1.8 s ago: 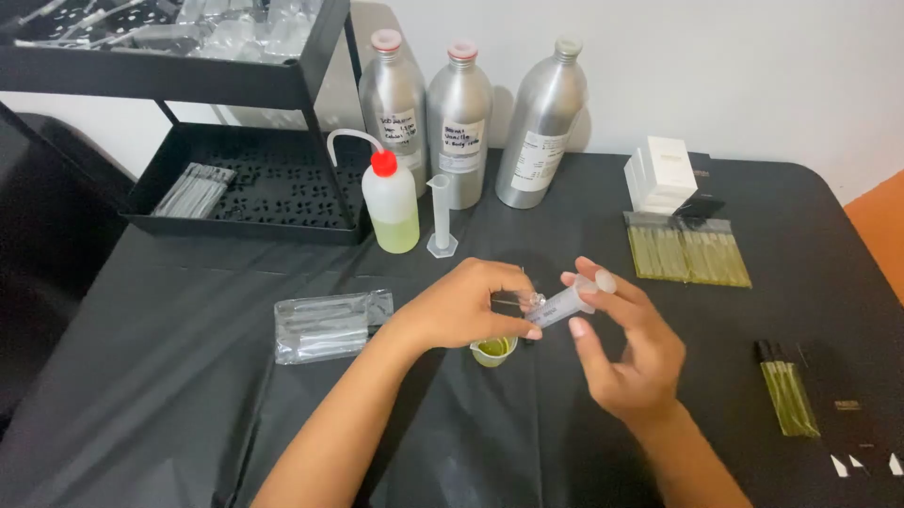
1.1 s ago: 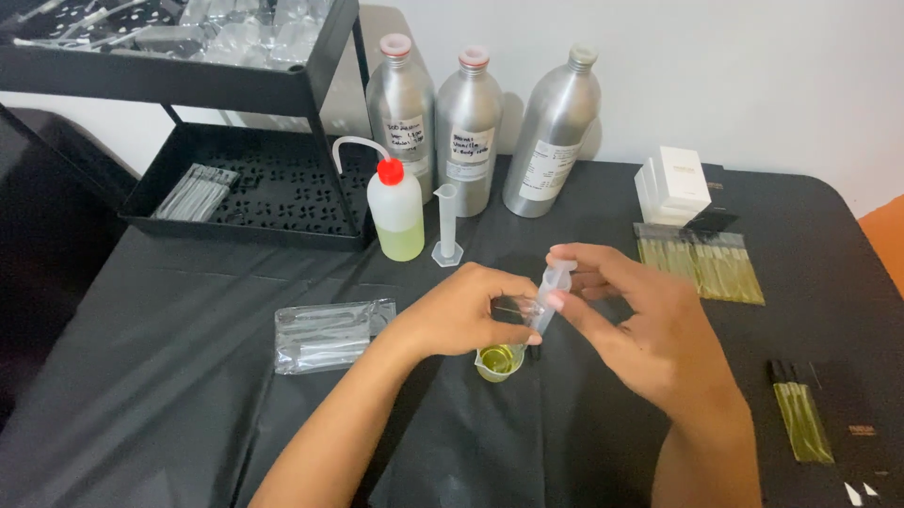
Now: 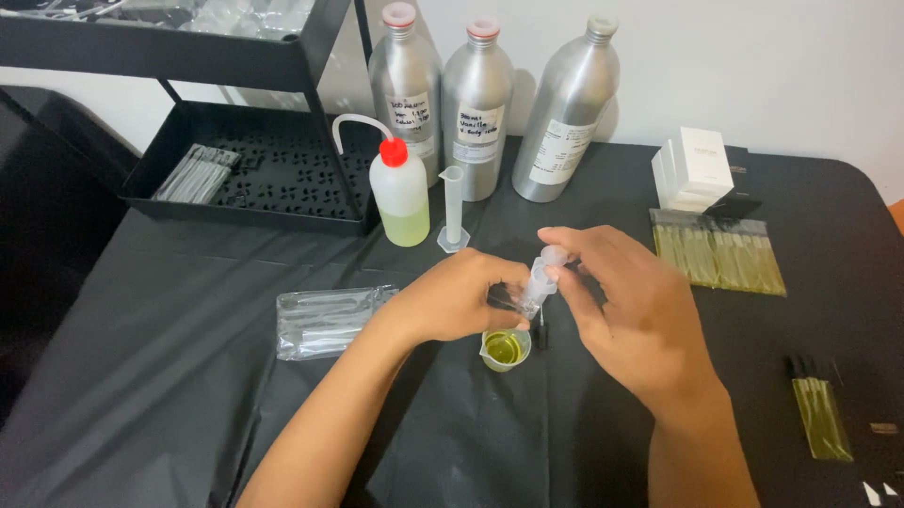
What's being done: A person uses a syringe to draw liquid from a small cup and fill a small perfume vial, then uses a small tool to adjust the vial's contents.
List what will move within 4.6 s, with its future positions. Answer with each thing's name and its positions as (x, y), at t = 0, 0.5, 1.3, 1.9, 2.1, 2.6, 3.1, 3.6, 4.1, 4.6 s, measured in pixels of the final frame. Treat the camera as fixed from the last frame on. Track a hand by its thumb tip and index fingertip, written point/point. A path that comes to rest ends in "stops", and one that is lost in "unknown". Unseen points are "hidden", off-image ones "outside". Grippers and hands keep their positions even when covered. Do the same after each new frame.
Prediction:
clear plastic syringe: (538, 286) (541, 285) (557, 277) (552, 277) (550, 276) (543, 282) (552, 278) (556, 270) stops
left hand: (523, 327)/(521, 310) (522, 330)/(531, 312) (527, 329)/(527, 310) (541, 324)/(535, 310) (539, 325)/(532, 310) (540, 321)/(533, 308) (539, 328)/(532, 309) (541, 316)/(537, 291) (547, 320)/(554, 292) (537, 318)/(547, 296)
right hand: (559, 265)/(547, 238) (564, 262)/(552, 238) (607, 232)/(592, 218) (577, 245)/(568, 225) (575, 247)/(563, 229) (562, 269)/(544, 257) (585, 257)/(562, 238) (585, 251)/(569, 226) (604, 245)/(579, 221) (603, 237)/(577, 221)

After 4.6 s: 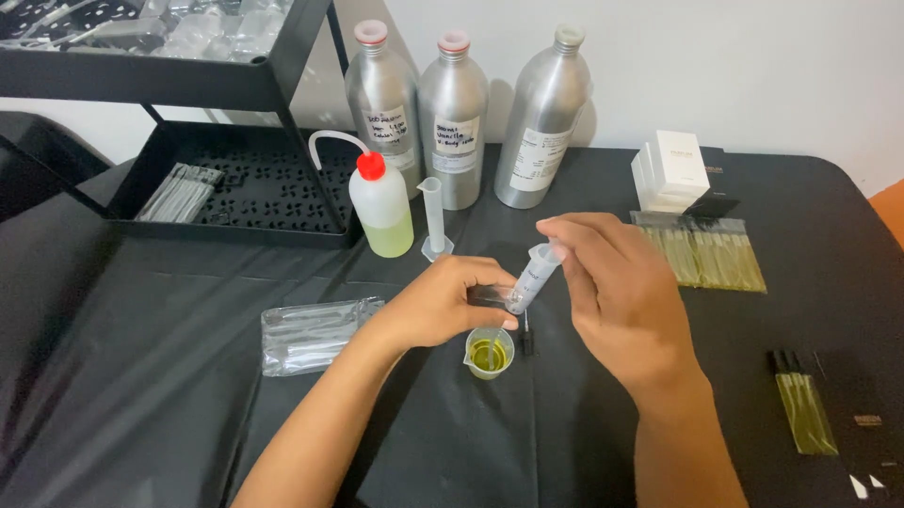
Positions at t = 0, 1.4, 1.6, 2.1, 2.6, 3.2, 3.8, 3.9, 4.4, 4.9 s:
clear plastic syringe: (534, 277) (506, 308) (508, 306) (512, 296) (512, 294) (515, 293) stops
left hand: (516, 325)/(526, 303) (498, 339)/(499, 332) (495, 341)/(489, 330) (513, 333)/(488, 319) (512, 335)/(486, 319) (511, 334)/(480, 317) (502, 338)/(518, 315) stops
right hand: (571, 244)/(546, 229) (519, 301)/(509, 290) (518, 297)/(507, 282) (525, 283)/(518, 271) (528, 279)/(519, 267) (530, 275)/(523, 262) (540, 260)/(530, 254) (539, 257)/(530, 254) (549, 252)/(537, 255) (557, 249)/(546, 246)

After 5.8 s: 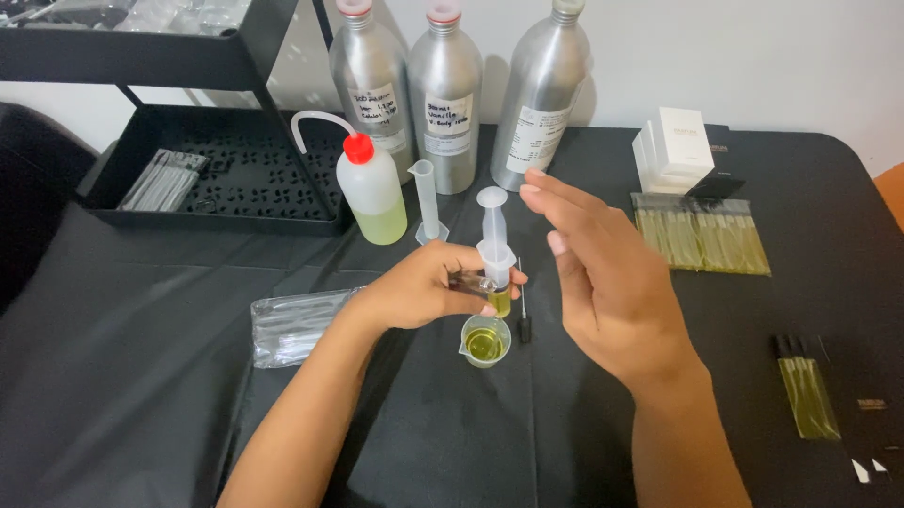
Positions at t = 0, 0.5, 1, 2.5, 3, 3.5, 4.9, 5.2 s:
clear plastic syringe: (496, 260) (513, 269) (509, 275) (501, 285) (510, 276) stops
left hand: (494, 314)/(524, 281) (509, 320)/(508, 300) (507, 321)/(497, 303) (499, 324)/(479, 308) (492, 323)/(498, 300) (491, 323)/(491, 300) (495, 322)/(496, 304) (497, 322)/(500, 303)
right hand: (563, 236)/(526, 198) (522, 262)/(516, 200) (526, 267)/(505, 225) (526, 275)/(495, 255) (533, 253)/(508, 227) (540, 250)/(507, 228) (553, 250)/(508, 228) (551, 248)/(508, 229)

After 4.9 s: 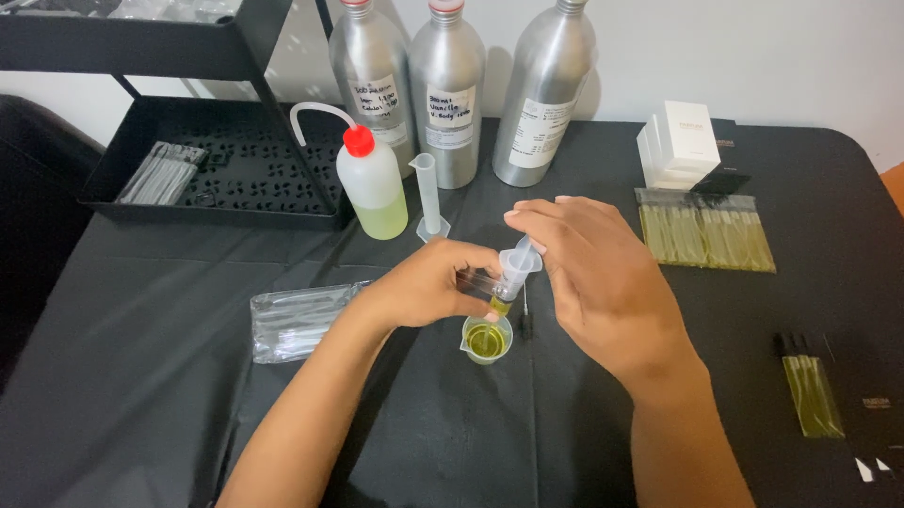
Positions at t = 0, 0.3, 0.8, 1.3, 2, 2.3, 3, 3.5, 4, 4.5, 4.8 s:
clear plastic syringe: (516, 270) (516, 268) (517, 270) (517, 271) (514, 257) (527, 253) (575, 237) (572, 240) (557, 243) (567, 237) (595, 223)
small glass perfume vial: (475, 284) (475, 284) (475, 284) (477, 286) (476, 278) (478, 282) (448, 257) (446, 299) (448, 301) (452, 315) (451, 320)
left hand: (498, 318)/(498, 299) (500, 318)/(503, 298) (497, 319)/(505, 297) (499, 319)/(509, 297) (502, 314)/(504, 291) (506, 318)/(512, 287) (440, 271)/(457, 259) (433, 305)/(454, 294) (439, 312)/(454, 294) (451, 322)/(457, 304) (452, 329)/(458, 311)
right hand: (558, 245)/(512, 223) (555, 243)/(513, 223) (558, 244)/(512, 224) (556, 245)/(515, 224) (511, 275)/(530, 171) (525, 268)/(536, 163) (584, 240)/(616, 143) (581, 246)/(613, 147) (561, 248)/(582, 163) (569, 243)/(596, 155) (603, 226)/(659, 134)

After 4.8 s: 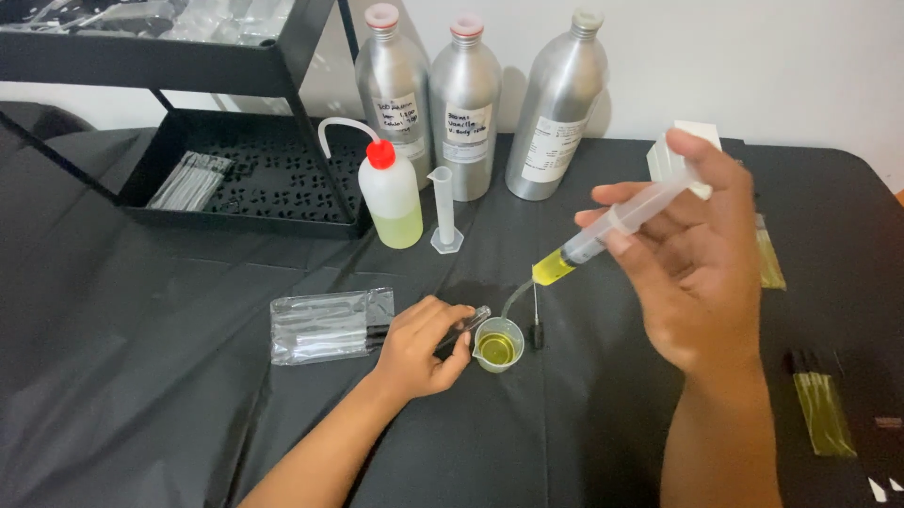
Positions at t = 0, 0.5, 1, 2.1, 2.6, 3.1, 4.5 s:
clear plastic syringe: (607, 229) (640, 219) (632, 223) (578, 245) (537, 265) stops
left hand: (466, 331)/(472, 315) (472, 337)/(477, 319) (475, 338)/(480, 318) (478, 335)/(478, 313) (486, 339)/(476, 312) (486, 339)/(477, 312) (470, 338)/(480, 305)
right hand: (615, 231)/(668, 146) (651, 217)/(730, 136) (639, 226)/(714, 142) (581, 253)/(629, 160) (541, 278)/(568, 189) (541, 275)/(571, 186) (556, 263)/(572, 194)

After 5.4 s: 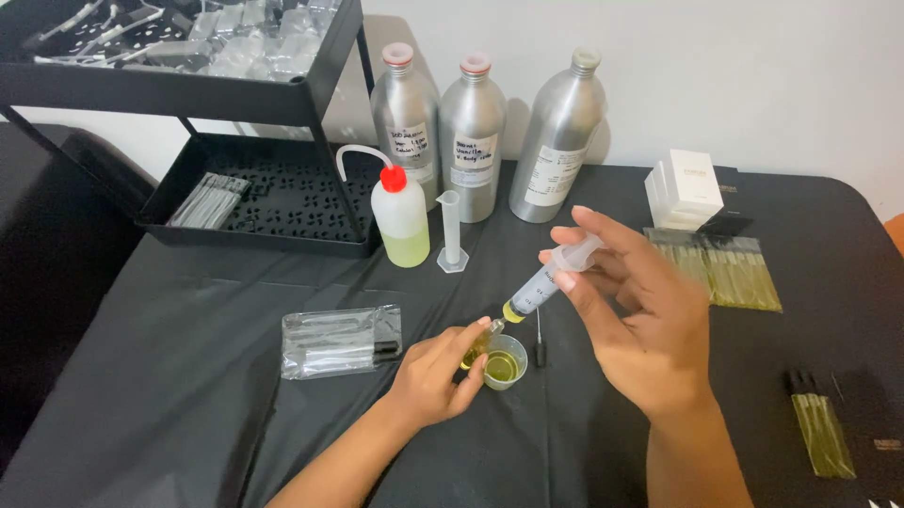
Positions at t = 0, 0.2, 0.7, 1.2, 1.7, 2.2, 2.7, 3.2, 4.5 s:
clear plastic syringe: (548, 281) (550, 283) (549, 283) (576, 274) (595, 273) (602, 272) (608, 273) (609, 270) (621, 266)
right hand: (565, 273)/(578, 220) (565, 274)/(578, 221) (567, 273)/(575, 225) (597, 274)/(620, 216) (622, 264)/(636, 224) (631, 268)/(648, 230) (632, 268)/(658, 229) (643, 268)/(682, 227) (647, 267)/(668, 225)

